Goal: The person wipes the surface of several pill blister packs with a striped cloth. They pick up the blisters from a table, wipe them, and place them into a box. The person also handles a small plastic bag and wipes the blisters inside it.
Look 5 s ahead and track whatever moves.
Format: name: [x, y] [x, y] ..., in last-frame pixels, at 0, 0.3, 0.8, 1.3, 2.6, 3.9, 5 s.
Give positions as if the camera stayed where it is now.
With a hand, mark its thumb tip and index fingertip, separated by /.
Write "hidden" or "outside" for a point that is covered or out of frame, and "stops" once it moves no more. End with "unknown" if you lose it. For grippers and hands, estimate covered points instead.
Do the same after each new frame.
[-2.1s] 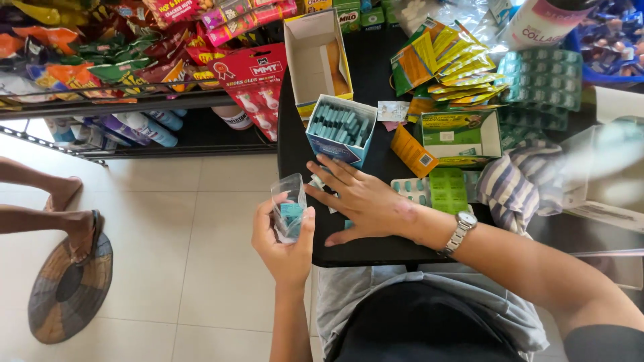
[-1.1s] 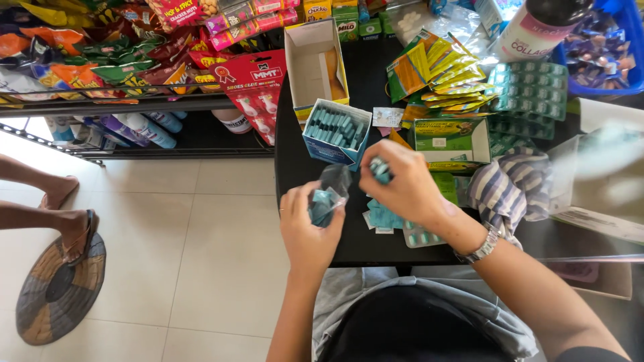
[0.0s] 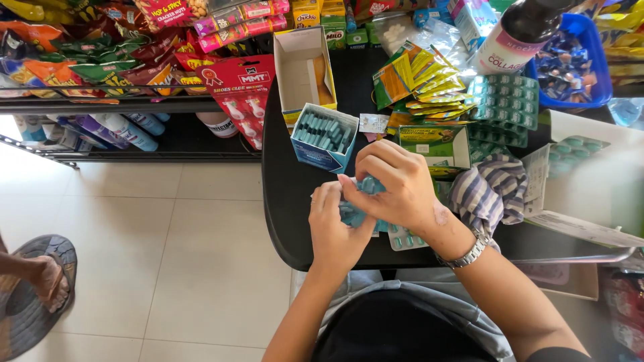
small clear plastic bag: [351, 211] [352, 209] [358, 202] [352, 192] [335, 203] [300, 205] [289, 210]
bunch of cut teal pill blisters: [379, 221] [379, 221] [379, 221] [379, 221] [379, 221] [367, 212] [339, 219]
left hand: [375, 207]/[355, 185] [377, 205]/[355, 182] [379, 203]/[353, 179] [371, 192]/[347, 171] [359, 201]/[329, 184] [334, 200]/[296, 185] [321, 199]/[281, 186]
right hand: [343, 178]/[362, 178] [353, 185]/[364, 179] [378, 193]/[354, 179] [375, 179]/[375, 156] [338, 184]/[336, 177] [367, 214]/[367, 198] [332, 268]/[340, 207]

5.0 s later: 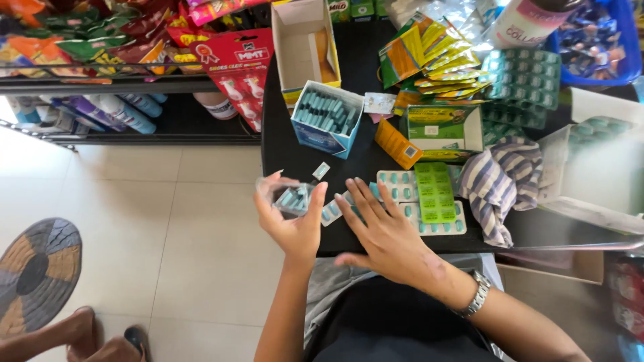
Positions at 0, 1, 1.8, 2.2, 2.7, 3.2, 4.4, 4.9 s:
small clear plastic bag: [290, 198] [313, 194] [306, 187] [308, 199] [308, 203] [305, 206] [293, 186] [307, 189]
bunch of cut teal pill blisters: [342, 206] [357, 224] hidden hidden hidden hidden [359, 204] [357, 206]
left hand: [323, 185]/[280, 173] [338, 192]/[307, 170] [331, 198]/[305, 174] [345, 198]/[309, 173] [338, 198]/[301, 169] [339, 199]/[291, 169] [330, 185]/[279, 165] [339, 194]/[305, 171]
right hand: [336, 257]/[343, 193] [342, 196]/[336, 175] [316, 213]/[299, 201] [334, 219]/[328, 207] [334, 223]/[325, 212] [333, 225]/[328, 215] [377, 217]/[347, 205] [360, 212]/[346, 201]

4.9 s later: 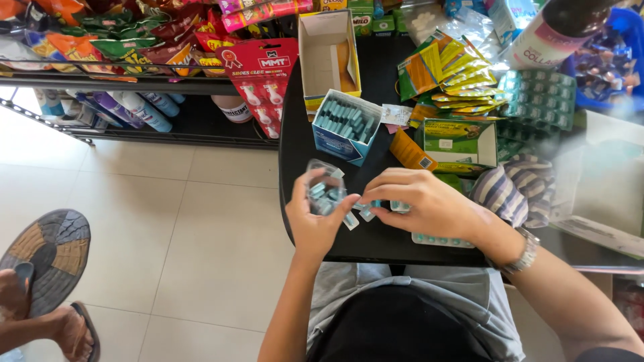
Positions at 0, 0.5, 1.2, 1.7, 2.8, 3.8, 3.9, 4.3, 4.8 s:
small clear plastic bag: [325, 189] [328, 199] [289, 211] [287, 223] [335, 197] [339, 214] [337, 220] [337, 219] [338, 202]
bunch of cut teal pill blisters: [374, 208] [363, 211] [350, 215] [360, 214] [369, 240] [346, 203] [343, 198] [337, 191] hidden
left hand: [356, 196]/[324, 172] [350, 195]/[326, 171] [323, 206]/[285, 194] [317, 217]/[290, 207] [370, 207]/[341, 183] [364, 210]/[350, 192] [362, 208]/[348, 189] [362, 210]/[346, 185] [370, 211]/[350, 182]
right hand: [377, 214]/[364, 202] [327, 192]/[321, 174] [337, 227]/[333, 181] [345, 253]/[347, 211] [360, 245]/[366, 234] [335, 169]/[334, 191] [317, 177]/[329, 190] [304, 177]/[332, 186] [349, 196]/[344, 181]

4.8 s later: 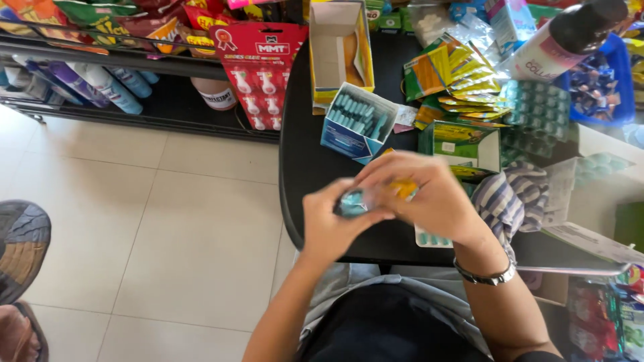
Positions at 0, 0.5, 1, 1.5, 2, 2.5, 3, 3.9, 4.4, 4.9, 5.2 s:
small clear plastic bag: [354, 202] [377, 193] [377, 189] [391, 200] [420, 185] [442, 99] [390, 95] [384, 102] [397, 107] [395, 111] [394, 113]
blue medicine box: [358, 122] [358, 122] [358, 122] [358, 122] [358, 122] [369, 120] [360, 108] [357, 101] [371, 113] [381, 117] [380, 117]
left hand: [386, 212]/[365, 181] [393, 210]/[378, 171] [366, 184]/[367, 168] [364, 179]/[373, 174] [408, 177]/[390, 149] [381, 124]/[362, 72] [365, 122]/[349, 70] [368, 113]/[338, 64] [399, 142]/[334, 88] [397, 152]/[341, 99] [396, 153]/[338, 100]
right hand: [370, 196]/[365, 181] [389, 171]/[388, 166] [396, 183]/[395, 172] [411, 181]/[402, 177] [424, 184]/[423, 147] [484, 76]/[474, 63] [417, 69]/[392, 72] [388, 115]/[387, 108] [386, 107]/[380, 109] [416, 131]/[419, 128] [409, 128]/[408, 122]

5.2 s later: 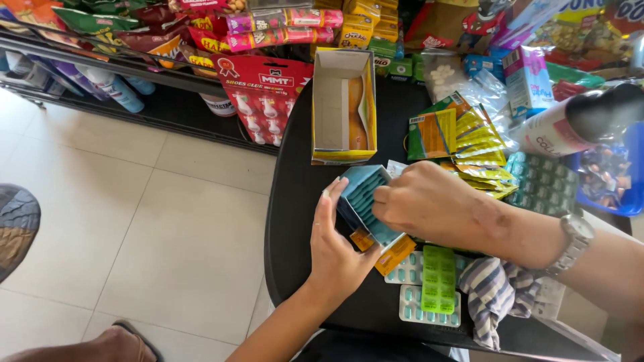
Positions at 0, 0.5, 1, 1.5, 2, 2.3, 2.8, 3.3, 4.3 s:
small clear plastic bag: [384, 216] [383, 217] [375, 208] [389, 206] [383, 218] [423, 237] stops
blue medicine box: [370, 206] [361, 198] [341, 195] [359, 191] [362, 200] [394, 219] stops
striped cloth: [495, 295] [495, 295] [495, 295] [495, 295] [514, 285] [539, 318] [525, 344] [516, 332] [514, 339]
green-backed blister pack: [439, 280] [439, 280] [439, 280] [439, 280] [439, 280] [439, 280] [436, 275] [416, 240] [419, 271]
left hand: [386, 236]/[325, 194] [384, 227]/[316, 178] [371, 217]/[301, 182] [376, 220]/[310, 187] [373, 226]/[311, 196] [476, 333]/[463, 288] [460, 329]/[471, 296] [416, 260]/[416, 247] [460, 309]/[481, 287]
right hand: [401, 218]/[400, 214] [401, 200]/[389, 198] [531, 282]/[508, 247] [525, 312]/[539, 296] [496, 305]/[519, 292] [535, 331]/[562, 329] outside/[540, 343] [539, 353]/[531, 327] outside/[530, 334]

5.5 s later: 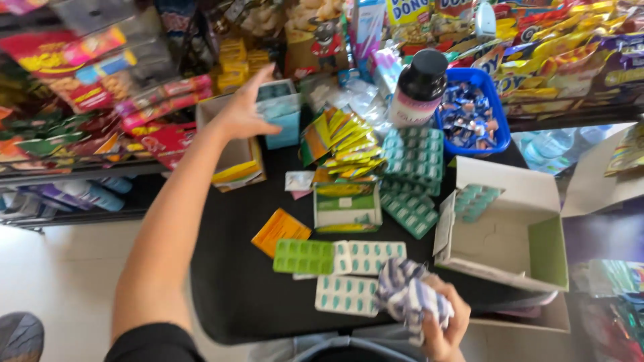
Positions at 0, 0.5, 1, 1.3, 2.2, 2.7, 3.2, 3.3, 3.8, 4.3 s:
small clear plastic bag: [279, 105] [266, 118] stops
striped cloth: [413, 296] [421, 343] [425, 313] [429, 284] [295, 246] [312, 249] [307, 250] [313, 253] [318, 234] [333, 234]
green-backed blister pack: [304, 256] [304, 256] [320, 245] [289, 238] [298, 218] [291, 253] [311, 227] [315, 222] [319, 268] [302, 238]
left hand: [279, 130]/[273, 63] [277, 160]/[254, 93] [324, 260]/[323, 240] [281, 232]/[281, 227] [261, 217]/[312, 201] [295, 280]/[309, 213] [310, 275]/[323, 217] [307, 277]/[323, 214] [324, 283]/[342, 247] [301, 271]/[321, 203]
right hand: [428, 315]/[426, 293] outside/[427, 360] unknown

